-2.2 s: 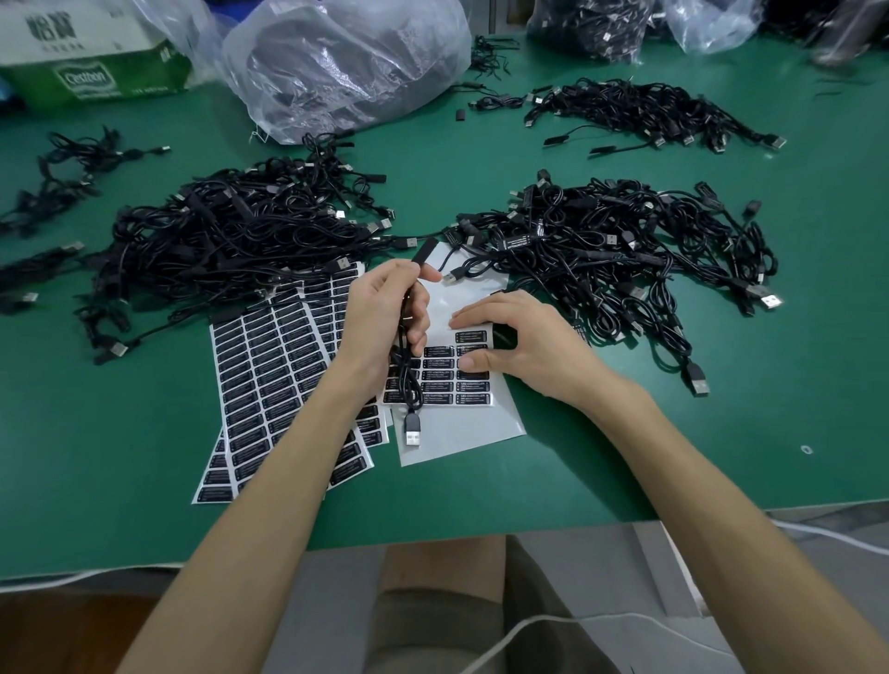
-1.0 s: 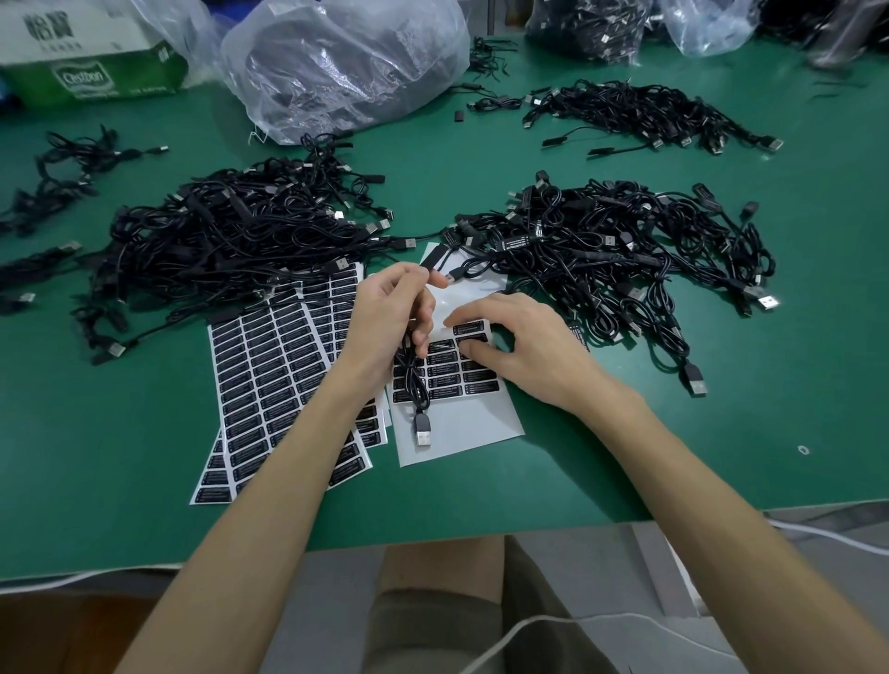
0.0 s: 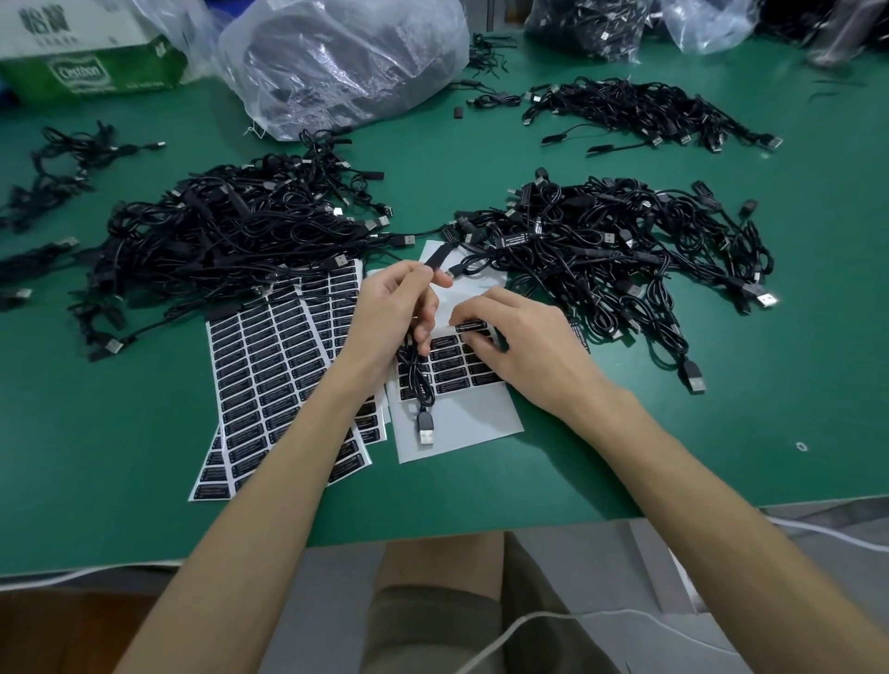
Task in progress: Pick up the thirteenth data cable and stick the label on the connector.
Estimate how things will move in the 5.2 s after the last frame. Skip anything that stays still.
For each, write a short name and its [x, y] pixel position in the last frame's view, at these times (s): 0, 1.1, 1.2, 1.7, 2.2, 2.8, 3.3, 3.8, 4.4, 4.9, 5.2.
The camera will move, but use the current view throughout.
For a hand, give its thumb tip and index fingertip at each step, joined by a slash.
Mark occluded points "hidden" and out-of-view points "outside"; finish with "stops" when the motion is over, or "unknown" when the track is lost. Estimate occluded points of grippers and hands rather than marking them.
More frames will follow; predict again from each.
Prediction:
black bundled USB cable: [414, 367] [414, 375] [414, 375] [414, 375] [414, 377] [413, 380] [414, 378] [408, 392] stops
small black label sticker: [471, 327] [480, 286] [480, 285] [488, 286] [486, 288] [476, 296] [479, 291] [482, 289] [477, 300] stops
left hand: [430, 275]/[449, 287] [464, 294]/[475, 293] [464, 294]/[473, 295] [466, 296]/[479, 282] [465, 288]/[474, 283] [468, 296]/[466, 303] [465, 295]/[465, 289] [466, 307]/[470, 287] [471, 312]/[470, 290] stops
right hand: [468, 334]/[457, 320] [494, 283]/[496, 281] [495, 280]/[497, 279] [505, 285]/[489, 277] [481, 303]/[487, 270] [473, 309]/[476, 272] [492, 293]/[490, 284] [502, 287]/[489, 281] [497, 295]/[484, 292] stops

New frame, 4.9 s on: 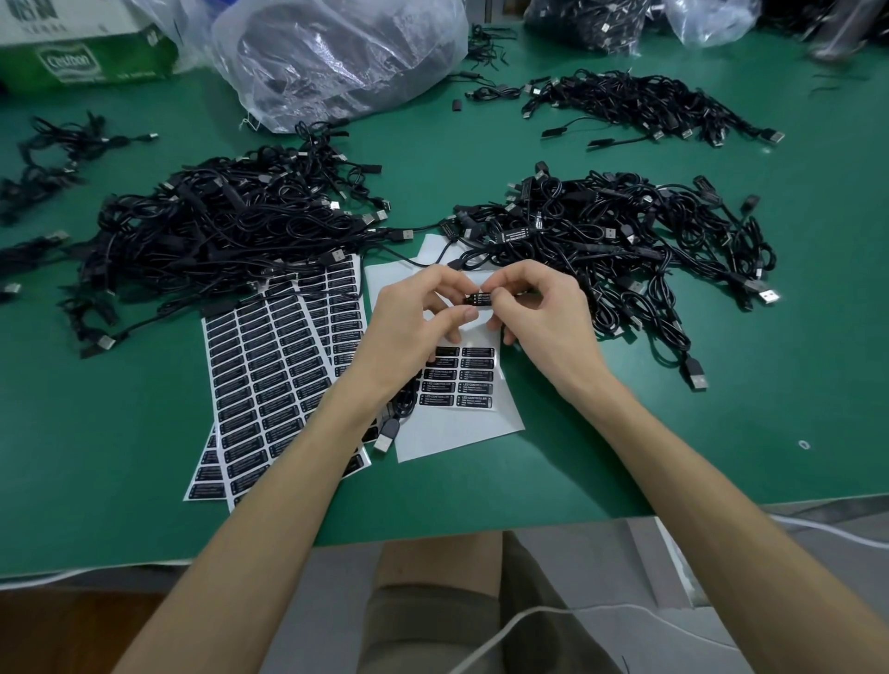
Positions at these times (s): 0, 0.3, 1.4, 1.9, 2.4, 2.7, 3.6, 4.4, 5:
black bundled USB cable: [406, 393] [407, 394] [405, 396] [401, 396] [400, 388] [400, 387] [438, 288] [470, 296] [522, 279]
small black label sticker: [478, 299] [477, 299] [478, 301] [472, 299] [471, 293] [476, 299] [510, 255] hidden hidden
left hand: [473, 311]/[473, 289] [474, 312]/[472, 290] [480, 308]/[473, 296] [455, 300]/[456, 297] [455, 293]/[451, 295] [466, 302]/[464, 300] [466, 288]/[465, 305] [428, 249]/[457, 289] [440, 258]/[461, 299]
right hand: [501, 295]/[487, 291] [501, 296]/[487, 293] [498, 301]/[484, 299] [489, 291]/[485, 291] [487, 285]/[480, 287] [486, 287]/[485, 298] [528, 256]/[519, 261] [495, 272]/[495, 283] [532, 251]/[565, 224]

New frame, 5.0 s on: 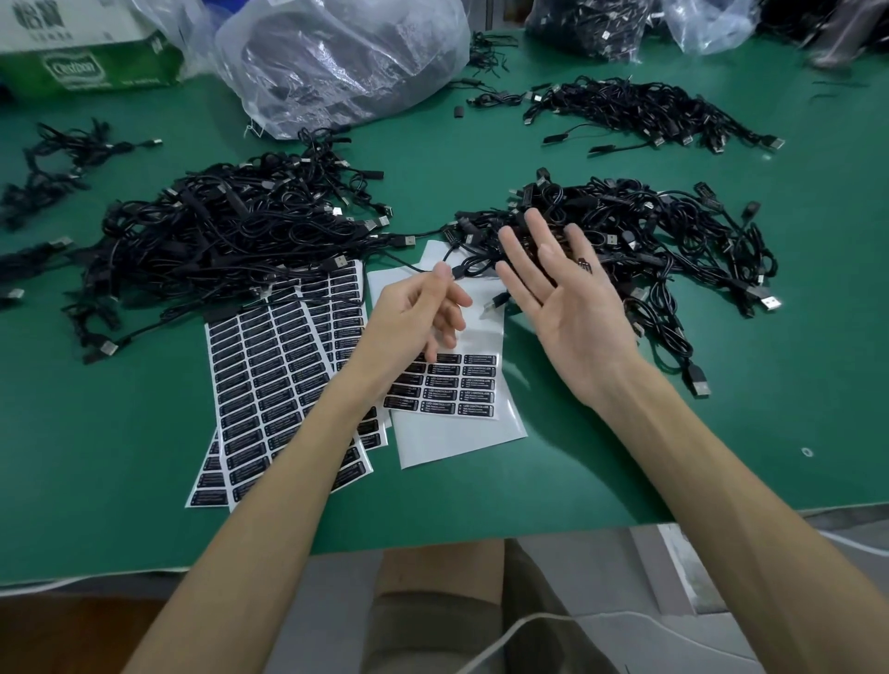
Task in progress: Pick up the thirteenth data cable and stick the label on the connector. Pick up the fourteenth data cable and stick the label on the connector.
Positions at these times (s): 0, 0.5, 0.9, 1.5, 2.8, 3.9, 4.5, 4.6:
black bundled USB cable: hidden hidden hidden hidden [277, 225] [515, 280] [423, 339] [382, 343]
left hand: [443, 264]/[463, 305] [448, 270]/[464, 307] [452, 273]/[465, 308] [453, 276]/[464, 312] [304, 253]/[296, 247] [418, 297]/[420, 280] [359, 234]/[377, 250] [350, 223]/[373, 239]
right hand: [534, 258]/[566, 231] [572, 240]/[671, 193] [533, 259]/[601, 183] [548, 265]/[600, 234] [529, 283]/[507, 278] [538, 257]/[537, 267] [467, 314]/[472, 313] [468, 311]/[471, 311]

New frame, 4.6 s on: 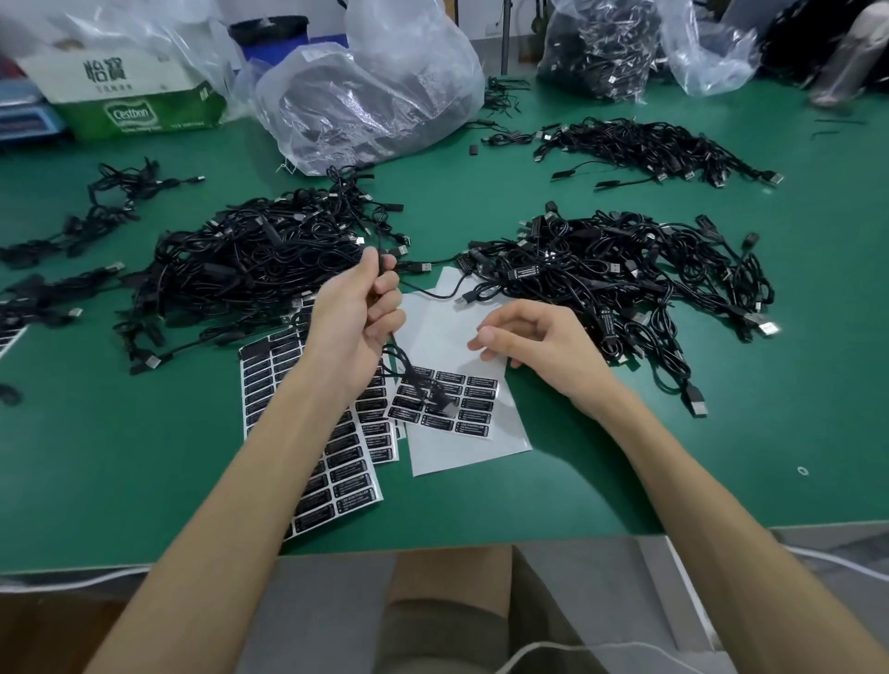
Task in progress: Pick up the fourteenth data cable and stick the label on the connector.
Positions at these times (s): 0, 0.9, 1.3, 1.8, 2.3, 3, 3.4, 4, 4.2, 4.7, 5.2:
black bundled USB cable: [399, 360] [371, 415] [378, 419] stops
small black label sticker: hidden hidden hidden hidden [439, 352] [439, 352] [439, 352] [446, 351] [448, 352] [455, 319] [467, 312]
partly used label sheet: [451, 367] [468, 356] [457, 358] [439, 358] [457, 353] [460, 350] [460, 350] [460, 353] [458, 352] [462, 372] [462, 372]
left hand: [373, 253]/[393, 267] [427, 305]/[437, 336] [417, 303]/[432, 331] [416, 299]/[433, 323] [404, 291]/[426, 311] [399, 289]/[423, 312] [404, 290]/[428, 313] [405, 293]/[427, 316] [410, 291]/[431, 316] [418, 293]/[436, 316] [424, 308]/[441, 326]
right hand: [477, 332]/[481, 332] [498, 350]/[471, 337] [495, 360]/[464, 345] [417, 386]/[426, 339] [430, 375]/[432, 330] [434, 363]/[437, 331] [433, 366]/[431, 334] [437, 361]/[440, 345] [444, 357]/[448, 355] [460, 320]/[466, 313] [471, 317]/[476, 307]

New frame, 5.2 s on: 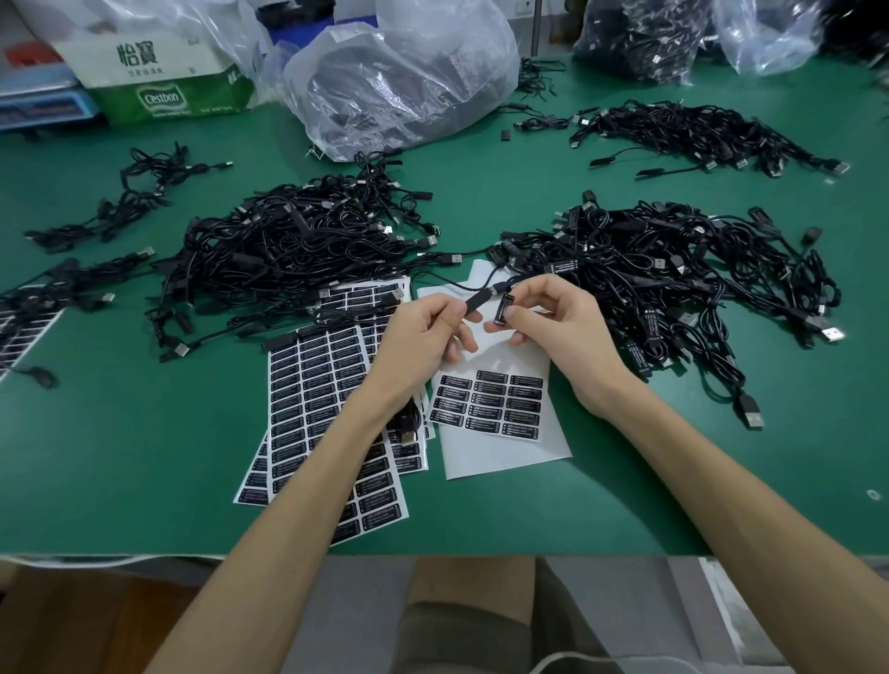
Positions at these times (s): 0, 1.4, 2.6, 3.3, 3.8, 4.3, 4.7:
small black label sticker: [503, 308] [493, 324] stops
left hand: [456, 303]/[472, 322] [478, 326]/[487, 324] stops

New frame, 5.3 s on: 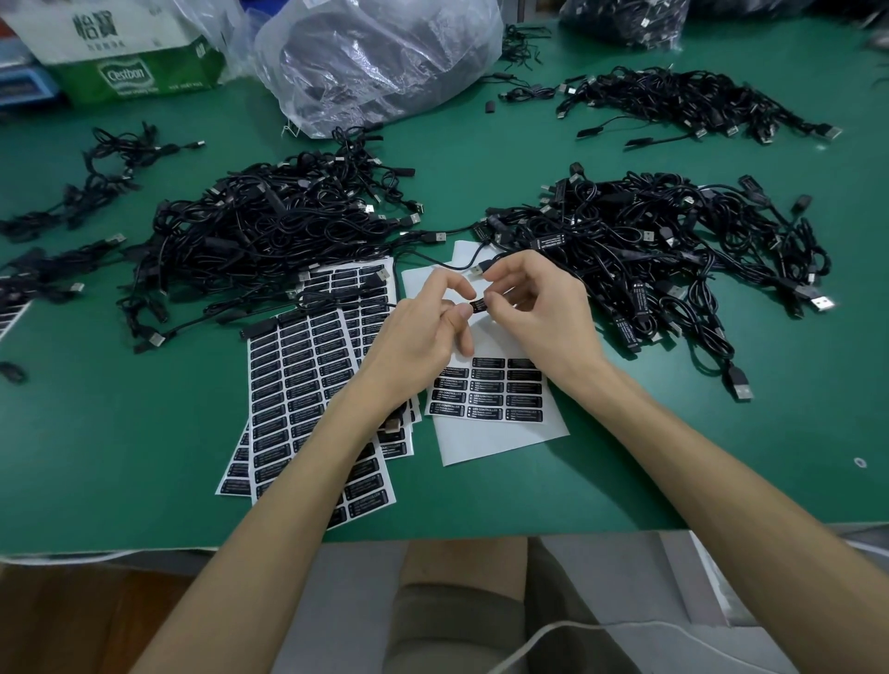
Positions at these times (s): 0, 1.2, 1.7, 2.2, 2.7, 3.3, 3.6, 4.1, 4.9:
left hand: [464, 307]/[472, 300] [464, 308]/[471, 308] [461, 301]/[473, 300] [469, 300]/[474, 311] [465, 301]/[473, 312] [465, 302]/[473, 312] [465, 304]/[469, 314] [463, 307]/[460, 317] [465, 297]/[467, 313]
right hand: [493, 297]/[489, 280] [494, 300]/[484, 286] [494, 300]/[486, 282] [494, 298]/[486, 280] [491, 300]/[486, 281] [489, 302]/[484, 283] [487, 304]/[482, 284] [484, 301]/[482, 283] [483, 299]/[483, 300]

